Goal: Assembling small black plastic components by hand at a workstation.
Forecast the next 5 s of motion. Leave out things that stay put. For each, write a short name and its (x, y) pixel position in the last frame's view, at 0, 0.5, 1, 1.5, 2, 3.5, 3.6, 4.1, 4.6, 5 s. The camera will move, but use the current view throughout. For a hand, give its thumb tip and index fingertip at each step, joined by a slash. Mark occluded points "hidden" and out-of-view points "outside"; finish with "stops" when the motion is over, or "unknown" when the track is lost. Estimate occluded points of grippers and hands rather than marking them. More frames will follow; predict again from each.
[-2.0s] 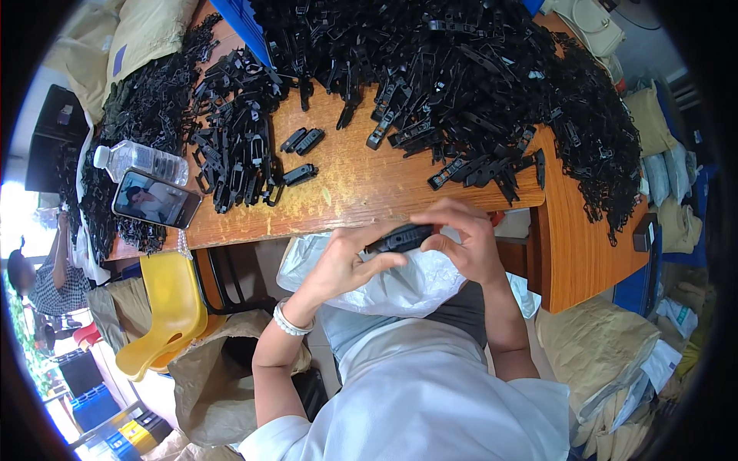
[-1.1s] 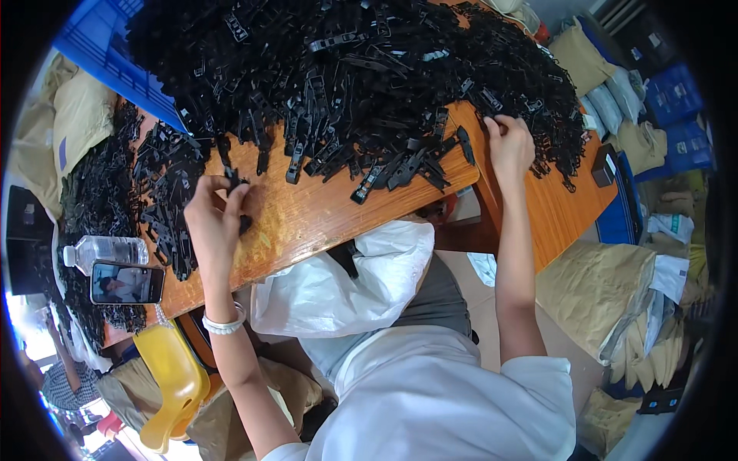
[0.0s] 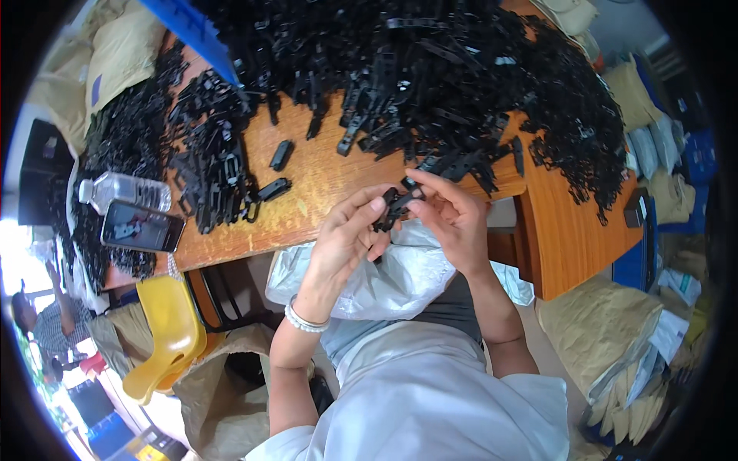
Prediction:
black plastic buckle frame: (387, 207) (364, 205) (361, 222) (358, 227) (366, 231) (370, 250) (371, 252) (397, 225) (406, 217) (408, 222)
small black plastic insert: (409, 190) (398, 212) (381, 210) hidden hidden hidden hidden hidden hidden hidden
left hand: (377, 199)/(393, 188) (364, 198)/(375, 181) (358, 197)/(384, 198) (356, 202)/(380, 216) (365, 203)/(386, 217) (377, 217)/(394, 241) (379, 217)/(394, 243) (375, 210)/(392, 240) (380, 211)/(397, 235) (349, 165)/(349, 165)
right hand: (416, 207)/(411, 180) (402, 227)/(398, 212) (402, 223)/(383, 214) (398, 232)/(377, 223) (397, 239)/(378, 233) (387, 255)/(391, 233) (387, 258)/(394, 234) (410, 234)/(424, 219) (420, 219)/(428, 210) (424, 224)/(429, 222)

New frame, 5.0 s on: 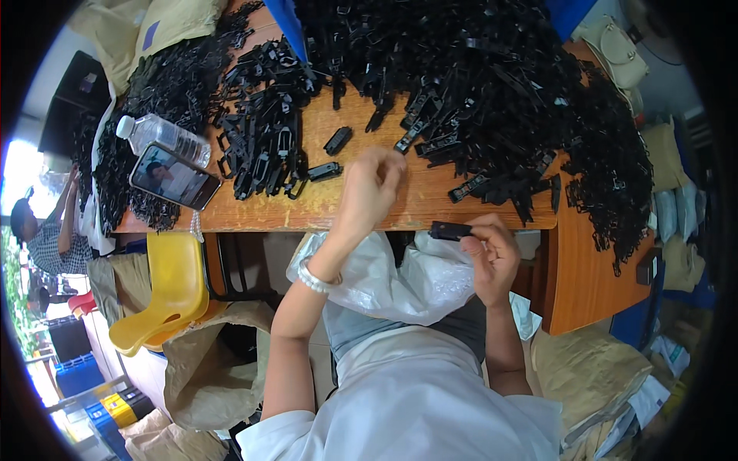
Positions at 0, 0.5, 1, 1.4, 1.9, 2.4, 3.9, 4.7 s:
black plastic buckle frame: (451, 232) (459, 212) (431, 214) (416, 222) (441, 224) (441, 221) (415, 247) hidden
black plastic buckle frame: (338, 141) (338, 141) (338, 141) (338, 141) (338, 141) (338, 141) (338, 141) (338, 124)
long black plastic lever: (409, 137) (414, 175) (430, 205) hidden hidden hidden hidden hidden
long black plastic lever: (338, 92) (338, 92) (338, 92) (338, 92) (337, 85) (369, 110) (415, 239) hidden
left hand: (402, 165)/(401, 166) (403, 187)/(393, 170) (426, 226)/(424, 204) (436, 228)/(426, 227) (337, 108)/(343, 94) (361, 105)/(367, 92) (406, 239)/(409, 213) (342, 127)/(330, 124)
right hand: (462, 237)/(467, 236) (473, 218)/(471, 214) (452, 216)/(451, 218) (432, 234)/(440, 216) (459, 231)/(459, 216) (456, 230)/(455, 216) (435, 253)/(435, 229) (573, 201)/(578, 200)

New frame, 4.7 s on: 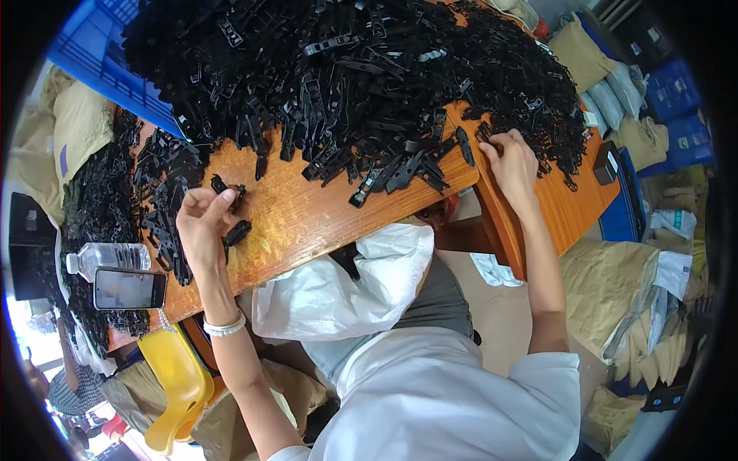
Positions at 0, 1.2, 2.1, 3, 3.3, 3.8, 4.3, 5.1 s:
black plastic buckle frame: (225, 190) (354, 252) (394, 214) (369, 222) (357, 228) (344, 235) (357, 239) (322, 272)
long black plastic lever: hidden (314, 167) (321, 160) (338, 221) (347, 223) hidden hidden hidden
long black plastic lever: hidden hidden hidden hidden hidden hidden (239, 137) (328, 244)
left hand: (230, 190)/(220, 193) (367, 265)/(355, 234) (328, 177)/(323, 175) (347, 232)/(351, 221) (357, 237)/(358, 235) (354, 234)/(353, 231) (238, 141)/(231, 146) (313, 241)/(334, 244)
right hand: (490, 143)/(496, 139) (380, 261)/(373, 250) (407, 228)/(405, 214) (390, 214)/(383, 220) (381, 220)/(380, 224) (367, 239)/(367, 218) (379, 241)/(375, 227) (344, 272)/(336, 252)

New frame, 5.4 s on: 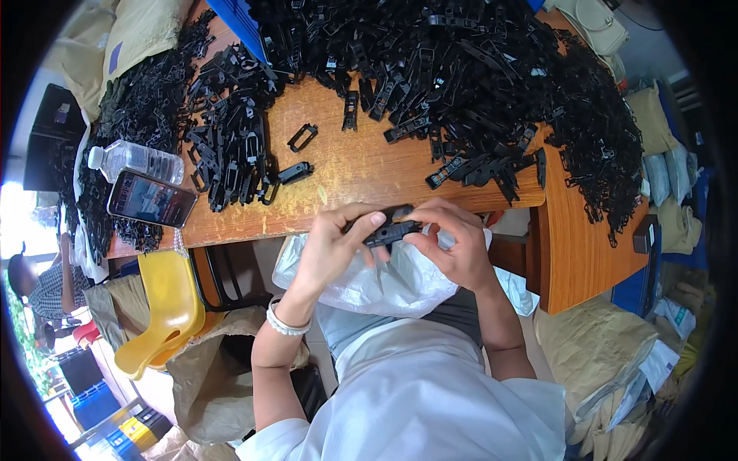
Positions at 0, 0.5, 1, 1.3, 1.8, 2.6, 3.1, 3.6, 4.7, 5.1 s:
black plastic buckle frame: (393, 233) (399, 239) (399, 249) (399, 250) hidden hidden hidden hidden hidden hidden
black plastic buckle frame: (302, 137) (302, 137) (302, 137) (302, 137) (307, 128) (432, 221) (440, 212) (442, 200) (397, 200) (409, 202)
long black plastic lever: (392, 214) (391, 212) (396, 239) hidden hidden hidden hidden hidden hidden hidden
long black plastic lever: (349, 111) (349, 111) (349, 111) (349, 111) (349, 111) (349, 111) (349, 111) (334, 96) (397, 193) hidden
left hand: (383, 224)/(385, 217) (380, 230)/(384, 215) (402, 269)/(396, 230) (391, 244)/(388, 225) (310, 128)/(300, 127) (426, 238)/(428, 204) (394, 178)/(404, 176) (341, 128)/(338, 121) (419, 208)/(414, 209) (416, 190)/(405, 208)
right hand: (407, 246)/(406, 224) (414, 246)/(418, 226) (417, 248)/(415, 219) (420, 261)/(415, 234) (565, 179)/(567, 176) (455, 221)/(456, 210) (444, 232)/(452, 213) (456, 214)/(452, 199) (422, 217)/(429, 206) (426, 212)/(428, 191)

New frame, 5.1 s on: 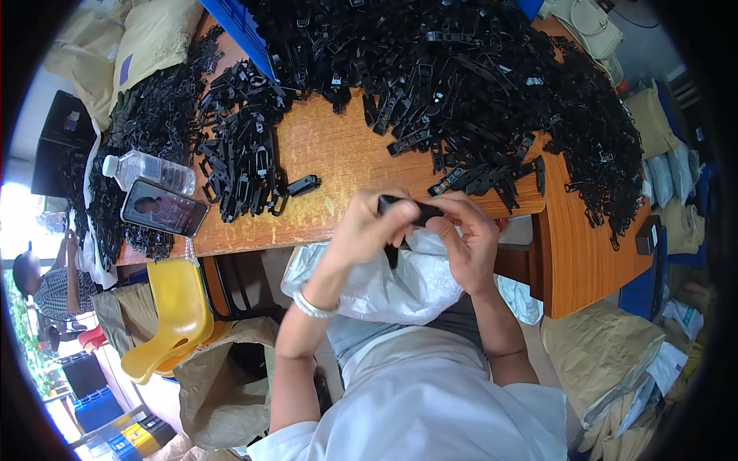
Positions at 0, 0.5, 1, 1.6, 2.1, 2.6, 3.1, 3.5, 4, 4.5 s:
black plastic buckle frame: (411, 211) (421, 220) (405, 229) (399, 242) hidden hidden hidden hidden hidden hidden
black plastic buckle frame: (303, 186) (303, 186) (303, 186) (303, 186) (306, 181) (316, 167) (340, 187) (347, 195) (360, 212) (379, 210)
long black plastic lever: (340, 99) (337, 110) (392, 217) (396, 234) hidden hidden hidden hidden hidden hidden
small black plastic insert: hidden hidden hidden hidden hidden hidden (565, 180) (556, 180) (559, 167) (392, 189)
left hand: (416, 200)/(407, 218) (330, 125)/(321, 122) (362, 244)/(388, 214) (395, 260)/(392, 226) (304, 187)/(300, 175) (319, 162)/(308, 166) (344, 191)/(339, 168) (351, 206)/(346, 179) (371, 226)/(365, 197) (392, 223)/(384, 196)
right hand: (427, 221)/(428, 201) (437, 230)/(435, 215) (423, 233)/(421, 210) (416, 242)/(416, 212) (437, 261)/(429, 241) (553, 153)/(554, 141) (572, 180)/(571, 173) (559, 179)/(564, 181) (561, 162)/(558, 162) (390, 175)/(388, 172)

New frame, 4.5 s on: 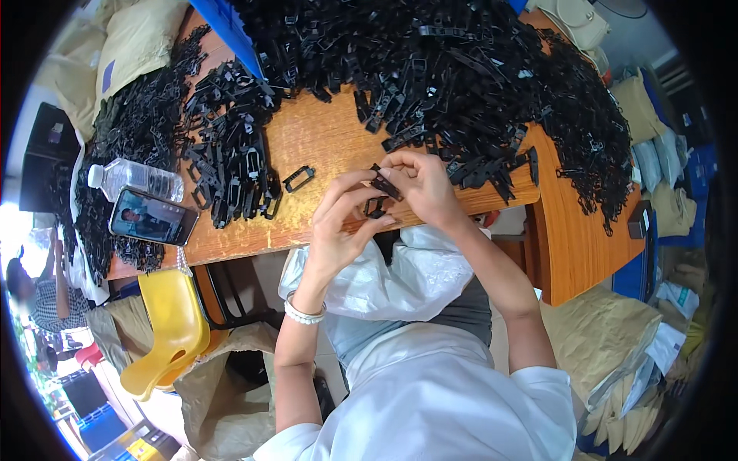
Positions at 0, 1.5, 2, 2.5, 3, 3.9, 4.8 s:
black plastic buckle frame: (376, 207) (353, 194) (422, 178) (410, 177) (416, 178) (393, 200) (423, 221)
long black plastic lever: hidden hidden (360, 98) (361, 99) (347, 111) (393, 188) hidden
small black plastic insert: (386, 186) (356, 188) hidden hidden hidden hidden hidden
left hand: (389, 220)/(380, 193) (360, 197)/(354, 180) (360, 108)/(349, 118) (362, 114)/(353, 122) (347, 125)/(338, 128) (358, 182)/(387, 217) (347, 94)/(348, 96)
right hand: (384, 171)/(381, 169) (375, 198)/(372, 187) (440, 188)/(434, 178) (430, 189)/(426, 177) (433, 189)/(429, 179) (415, 201)/(415, 199) (440, 224)/(434, 211)

